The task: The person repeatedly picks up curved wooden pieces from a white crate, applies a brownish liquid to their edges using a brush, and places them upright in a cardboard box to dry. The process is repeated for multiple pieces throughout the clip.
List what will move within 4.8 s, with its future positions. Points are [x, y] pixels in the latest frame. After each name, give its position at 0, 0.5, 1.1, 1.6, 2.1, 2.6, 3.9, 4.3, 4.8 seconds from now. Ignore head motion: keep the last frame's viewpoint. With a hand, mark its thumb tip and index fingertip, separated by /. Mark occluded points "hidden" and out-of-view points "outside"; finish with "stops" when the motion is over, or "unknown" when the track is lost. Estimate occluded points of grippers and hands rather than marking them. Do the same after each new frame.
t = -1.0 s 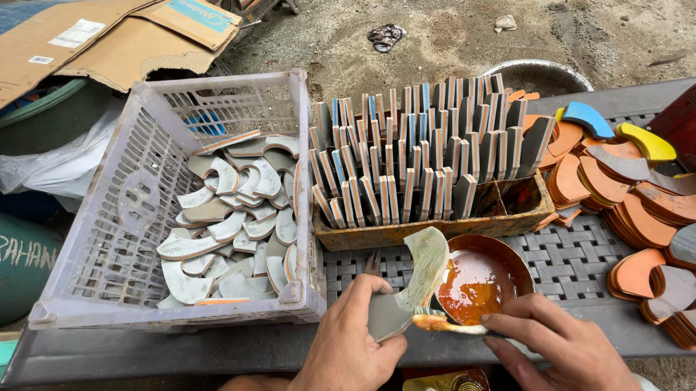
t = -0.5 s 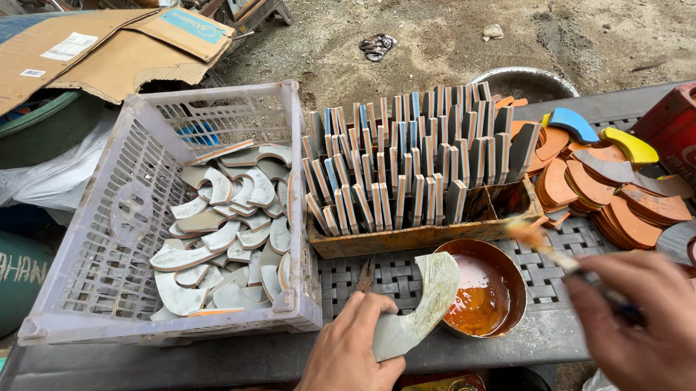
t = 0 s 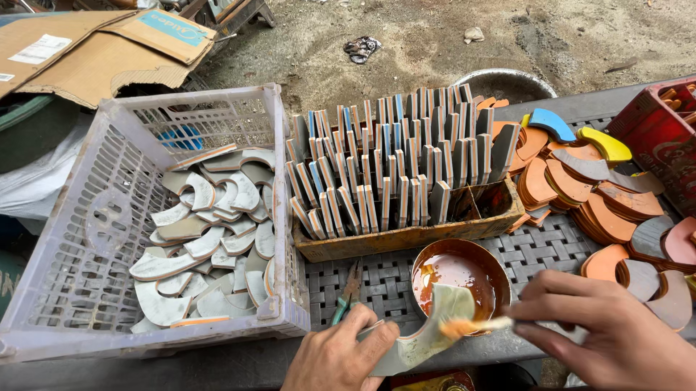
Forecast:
curved gray piece: [435, 331] [430, 317] [401, 285] [393, 281] [399, 281] [392, 284] [353, 274] [396, 285] [411, 290]
glue brush with dark handle: [509, 323] [572, 237] [467, 278] [499, 272] [445, 314] [470, 273] hidden [486, 324] [474, 321]
left hand: [378, 373]/[392, 329] [393, 354]/[390, 314] [419, 323]/[407, 297] [414, 321]/[396, 289] [414, 323]/[400, 295] [405, 329]/[393, 295] [369, 329]/[359, 302] [406, 334]/[389, 313] [415, 341]/[399, 313]
right hand: [525, 317]/[515, 294] [568, 255]/[576, 233] [480, 305]/[475, 280] [501, 293]/[507, 270] [469, 315]/[465, 289] [486, 295]/[479, 276] [573, 241]/[581, 238] [450, 330]/[442, 295] [443, 333]/[433, 294]

